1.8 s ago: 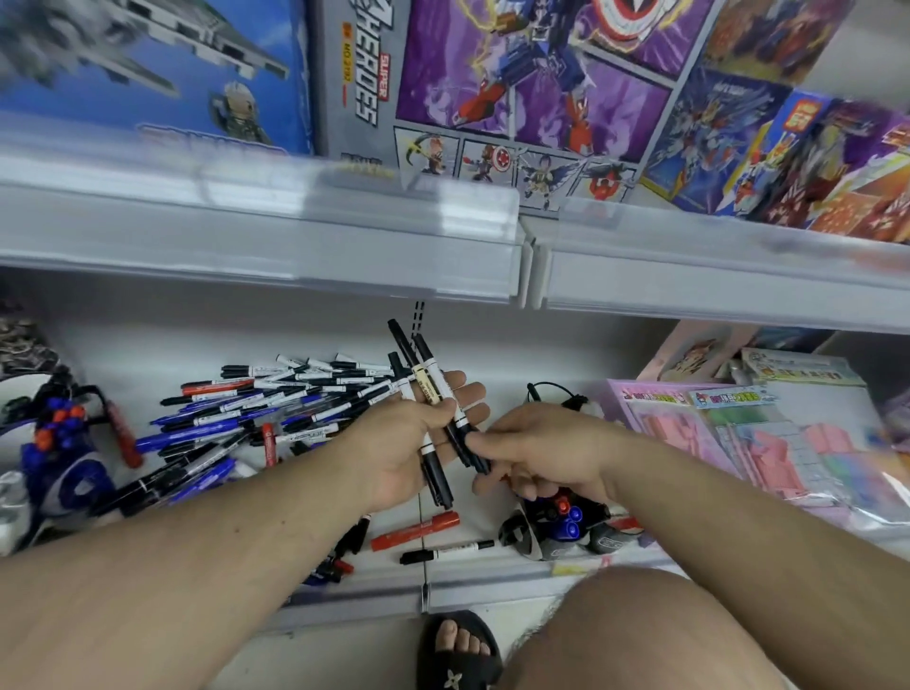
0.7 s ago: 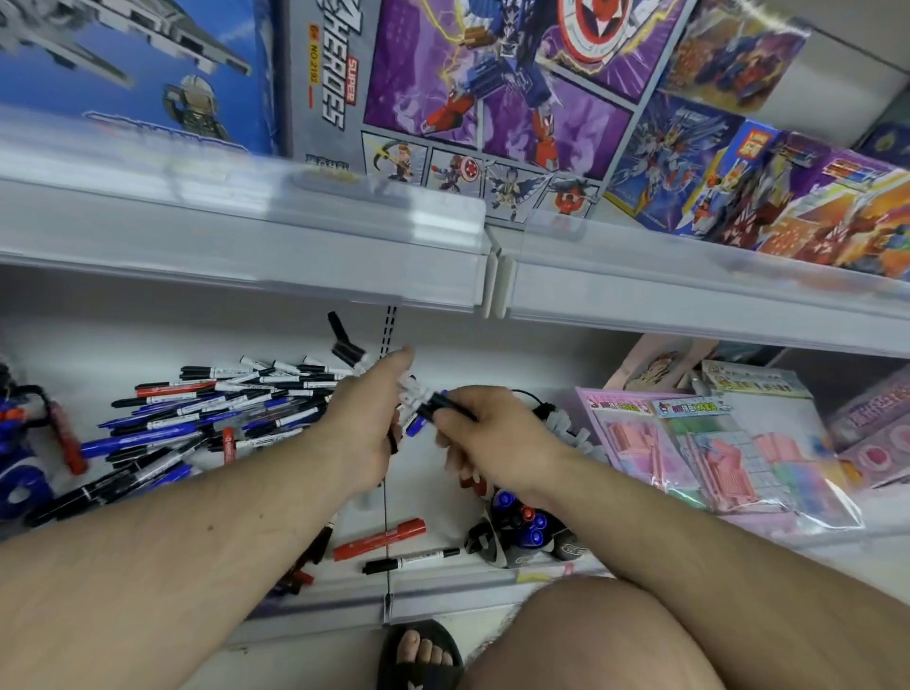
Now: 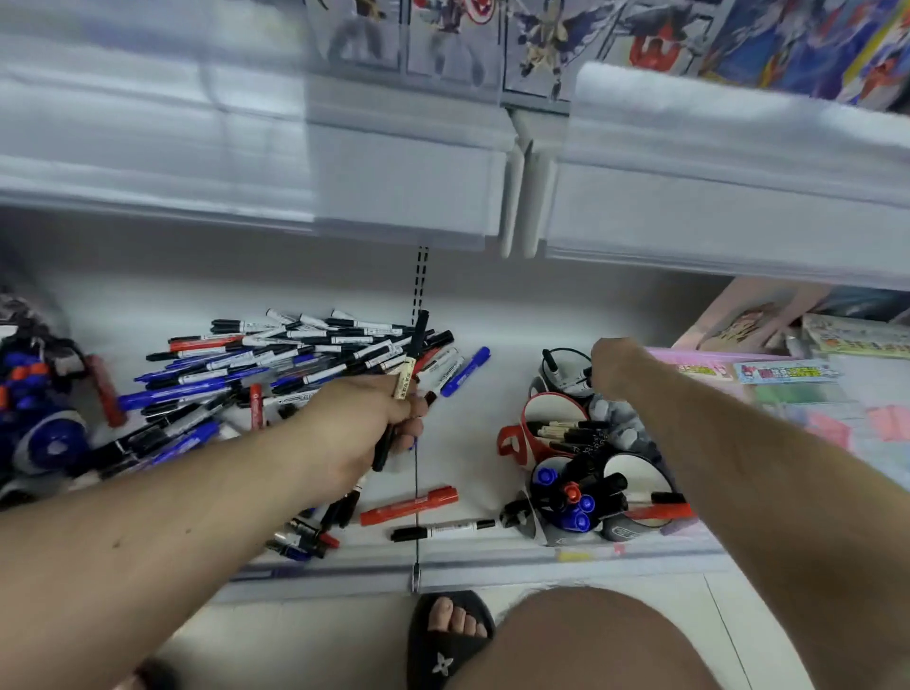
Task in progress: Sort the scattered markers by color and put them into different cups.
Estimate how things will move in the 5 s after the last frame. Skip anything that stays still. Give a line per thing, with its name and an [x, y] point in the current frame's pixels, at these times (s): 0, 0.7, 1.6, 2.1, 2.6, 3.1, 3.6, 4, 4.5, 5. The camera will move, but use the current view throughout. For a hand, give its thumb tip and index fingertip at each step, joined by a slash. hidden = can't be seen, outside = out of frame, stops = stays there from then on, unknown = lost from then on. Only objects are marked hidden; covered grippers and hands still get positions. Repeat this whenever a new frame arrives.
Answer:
black marker with cream label: [402, 384] [394, 394] [511, 360] [554, 424] hidden hidden hidden hidden hidden hidden
thick red marker: [409, 506] [409, 506] [409, 506] [409, 506] [409, 506] [410, 507] [285, 415] [229, 451] [163, 443] [182, 431]
slim black and white marker: [444, 529] [444, 529] [444, 529] [444, 529] [444, 529] [427, 522] [256, 435] [180, 419] [181, 410] hidden
bunch of clear pens with blue caps: hidden hidden hidden hidden [393, 415] [393, 415] [393, 415] [393, 415] [384, 411] [375, 407]
left hand: [402, 413]/[422, 395] [401, 429]/[418, 409] [452, 420]/[446, 418] [431, 425]/[432, 421] [326, 457]/[330, 439] [216, 493]/[231, 479] [242, 436]/[243, 427] [205, 410]/[218, 436] [215, 409]/[209, 448] [232, 407]/[212, 439]
right hand: [607, 375]/[604, 381] [475, 372]/[467, 367] [574, 338]/[561, 338] [575, 415]/[563, 408] [444, 427]/[433, 412] [438, 539]/[440, 509] [261, 429]/[272, 436] [200, 461]/[201, 472] [336, 430]/[339, 421] [309, 426]/[405, 416]

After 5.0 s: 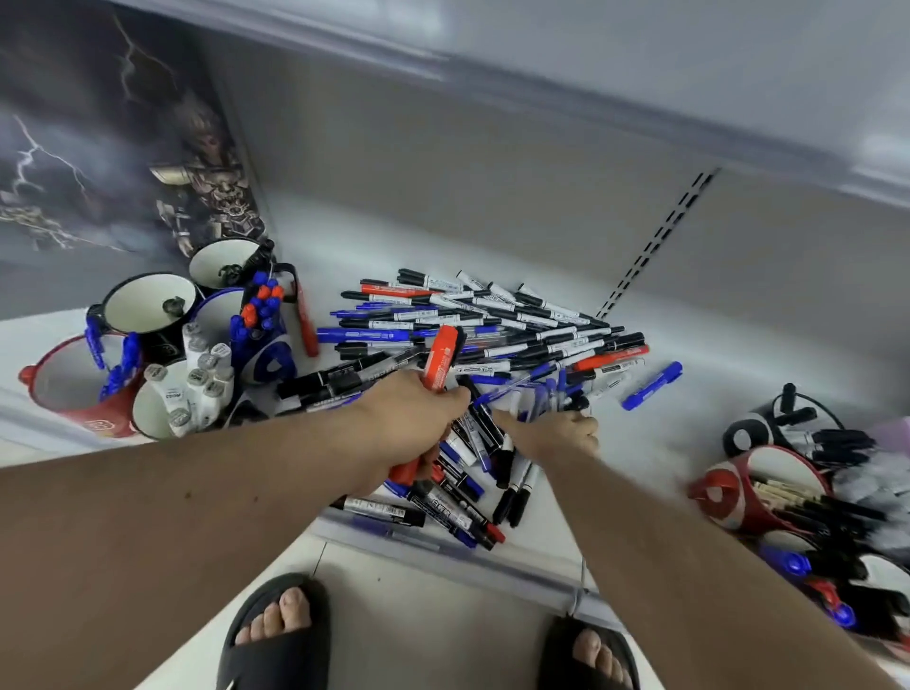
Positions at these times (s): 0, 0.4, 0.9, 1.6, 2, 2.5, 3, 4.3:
thick red marker: [425, 401] [420, 402] [424, 405] [556, 477] [578, 516] [459, 430] [496, 433] [673, 454]
slim black and white marker: hidden hidden hidden hidden [639, 524] [505, 443] [550, 430] [732, 450]
bunch of clear pens with blue caps: [552, 401] [552, 414] [554, 432] [668, 368] [704, 429] [650, 528] [716, 615] [785, 574]
blue pen: hidden hidden hidden hidden [749, 361] [647, 413] [647, 573] [669, 461]
white marker with black cap: hidden hidden hidden [614, 438] [632, 491] [515, 361] [554, 380] [681, 396]
black and white marker: [525, 488] [533, 486] [529, 515] [577, 583] outside hidden hidden hidden
black and white marker: [512, 487] [524, 505] [515, 522] hidden hidden hidden hidden hidden
left hand: [468, 386]/[449, 416] [460, 389]/[449, 413] [465, 394]/[451, 417] [681, 468]/[641, 483] [645, 573]/[642, 533] [569, 398]/[581, 431] [595, 428]/[609, 458] [727, 467]/[723, 442]
right hand: [489, 406]/[580, 419] [531, 439]/[553, 433] [529, 474]/[551, 456] [579, 374]/[565, 373] [714, 322]/[660, 363] [608, 401]/[588, 499] [602, 512]/[629, 597] [734, 579]/[755, 557]

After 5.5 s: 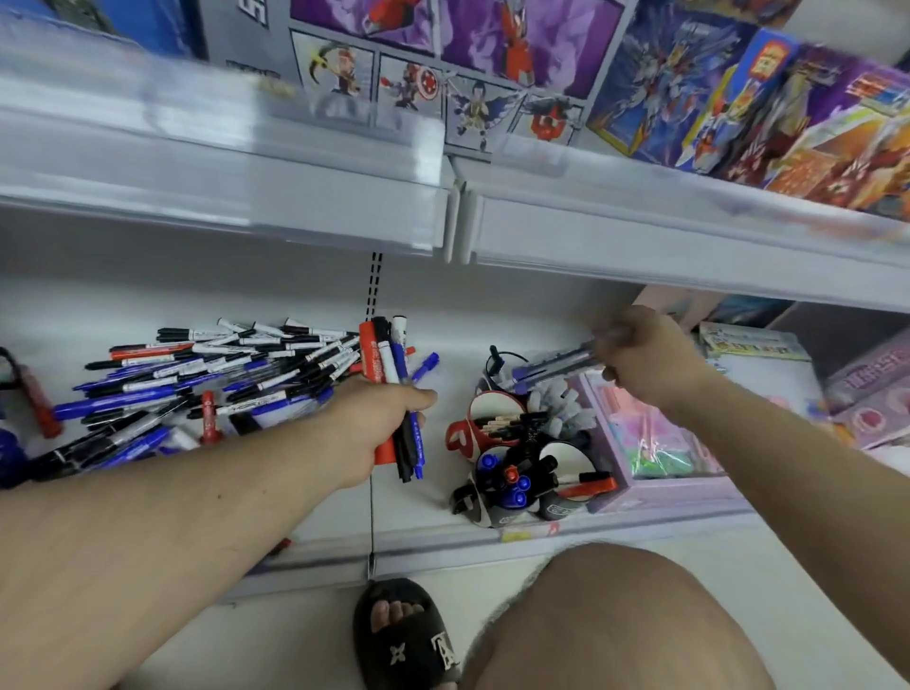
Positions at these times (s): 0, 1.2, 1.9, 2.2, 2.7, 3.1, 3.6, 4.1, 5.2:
thick red marker: [377, 393] [365, 389] [303, 392] [243, 399] outside outside outside outside outside
slim black and white marker: [391, 381] [384, 377] [326, 375] [266, 389] [11, 382] outside outside hidden outside
blue pen: [409, 410] [398, 414] [346, 421] [341, 400] [136, 403] outside outside outside hidden
white marker with black cap: [402, 373] [400, 363] [349, 352] [291, 371] [38, 366] outside outside hidden [112, 393]
left hand: [437, 396]/[422, 388] [427, 403]/[422, 388] [381, 402]/[387, 388] [322, 413]/[327, 404] [83, 429]/[64, 417] outside outside outside [37, 454]/[82, 431]
right hand: [602, 344]/[591, 341] [521, 364]/[537, 357] [312, 359]/[362, 387] [355, 354]/[353, 353] [202, 353]/[205, 355] outside outside [45, 427]/[41, 446] [144, 328]/[103, 365]

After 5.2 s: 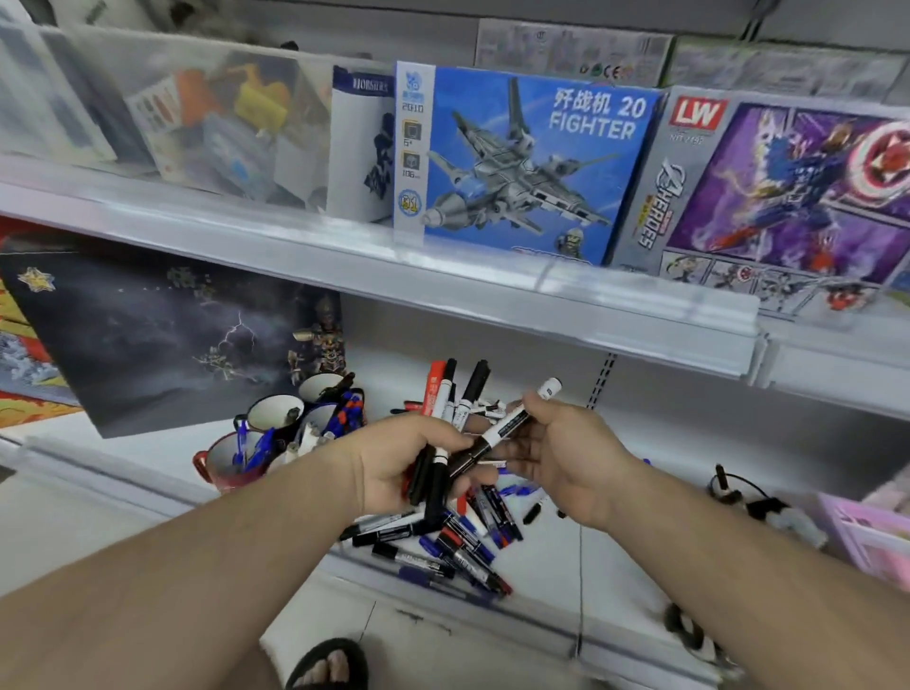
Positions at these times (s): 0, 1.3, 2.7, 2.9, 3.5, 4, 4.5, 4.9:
thick red marker: [425, 424] [563, 448] [633, 486] [622, 478] [573, 442] [519, 422] [511, 421] [523, 436]
slim black and white marker: [434, 424] [573, 446] [645, 491] [637, 486] [588, 438] [535, 417] [525, 418] [538, 441]
white marker with black cap: [500, 430] [706, 451] hidden hidden hidden hidden hidden hidden
black and white marker: [458, 424] [586, 454] [677, 493] [669, 484] [675, 467] [621, 450] [607, 440] [635, 446]
black and white marker: [439, 462] [581, 480] [647, 530] [638, 526] [602, 478] [564, 428] [575, 425] [615, 447]
left hand: [467, 454]/[489, 448] [602, 473]/[625, 457] [680, 527]/[693, 513] [672, 522]/[678, 504] [627, 436]/[628, 455] [564, 394]/[568, 391] [551, 396]/[557, 403] [561, 420]/[568, 432]
right hand: [523, 396]/[500, 413] [716, 472]/[701, 459] [755, 495]/[745, 478] [679, 450]/[679, 441] [705, 416]/[682, 404] [625, 444]/[595, 437] [617, 448]/[597, 432] [677, 455]/[657, 439]

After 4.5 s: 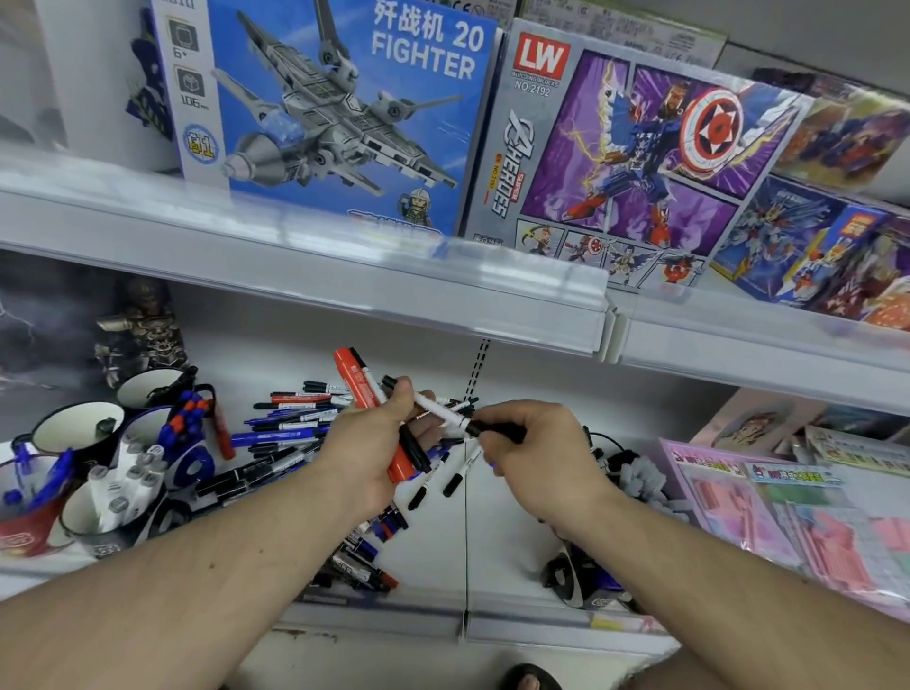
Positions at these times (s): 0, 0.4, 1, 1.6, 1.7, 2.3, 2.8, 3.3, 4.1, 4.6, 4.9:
thick red marker: [374, 414] [391, 429] [454, 440] [473, 444] [476, 446] [494, 433] [484, 438] [500, 450] [546, 459] [646, 520] [634, 525]
slim black and white marker: [390, 410] [407, 433] [466, 459] [486, 432] [488, 439] [520, 441] [624, 420] [606, 443] hidden hidden hidden
black and white marker: [476, 425] [504, 428] [638, 429] [595, 444] [594, 446] hidden hidden hidden hidden hidden hidden
black and white marker: [444, 413] [484, 431] [634, 433] [594, 449] [594, 451] hidden hidden hidden hidden hidden hidden
left hand: [417, 383]/[424, 390] [430, 407]/[440, 418] [489, 430]/[493, 443] [502, 440]/[517, 437] [507, 441]/[521, 441] [526, 418]/[542, 416] [511, 409]/[509, 435] [506, 433]/[516, 437] [544, 475]/[546, 448] [552, 488]/[544, 460] [540, 486]/[534, 463]
right hand: [486, 433]/[466, 418] [543, 432]/[524, 419] [680, 427]/[654, 419] [605, 461]/[591, 439] [607, 466]/[594, 441] [548, 436]/[541, 453] [668, 423]/[653, 405] [623, 437]/[615, 446] [584, 466]/[574, 467] [672, 506]/[662, 486] [649, 523]/[642, 497]

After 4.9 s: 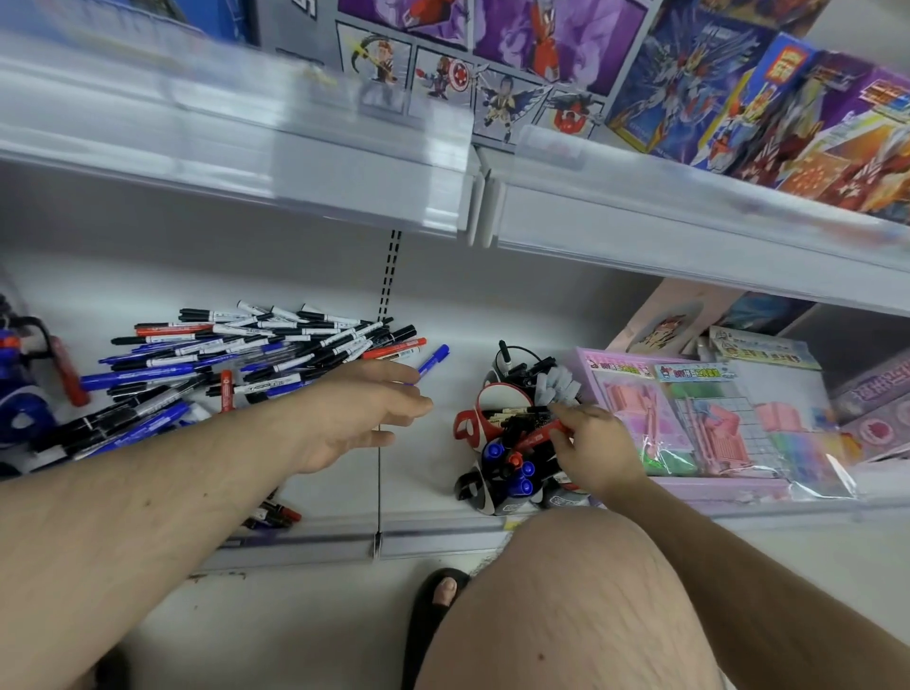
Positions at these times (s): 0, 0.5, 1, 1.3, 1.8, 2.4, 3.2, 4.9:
thick red marker: [540, 434] [517, 453] [517, 448] [517, 448] [517, 448] [517, 448] [517, 448] hidden
bunch of black, blue and red markers: [273, 514] [273, 514] [273, 514] [273, 514] [240, 487] [225, 479] [300, 448] [199, 427]
slim red marker: [227, 391] [227, 391] [227, 391] [227, 391] [227, 391] [182, 396] [152, 385] hidden
left hand: [430, 405]/[427, 381] [427, 406]/[424, 381] [296, 405]/[301, 370] [184, 432]/[195, 406] [120, 436]/[107, 438] [148, 459]/[163, 456] [181, 454]/[179, 444] [254, 381]/[254, 394]
right hand: [556, 431]/[551, 406] [527, 443]/[525, 432] [431, 350]/[451, 376] [312, 439]/[321, 435] [213, 526]/[252, 408] [222, 515]/[219, 422] [275, 466]/[289, 392] [183, 450]/[192, 423]

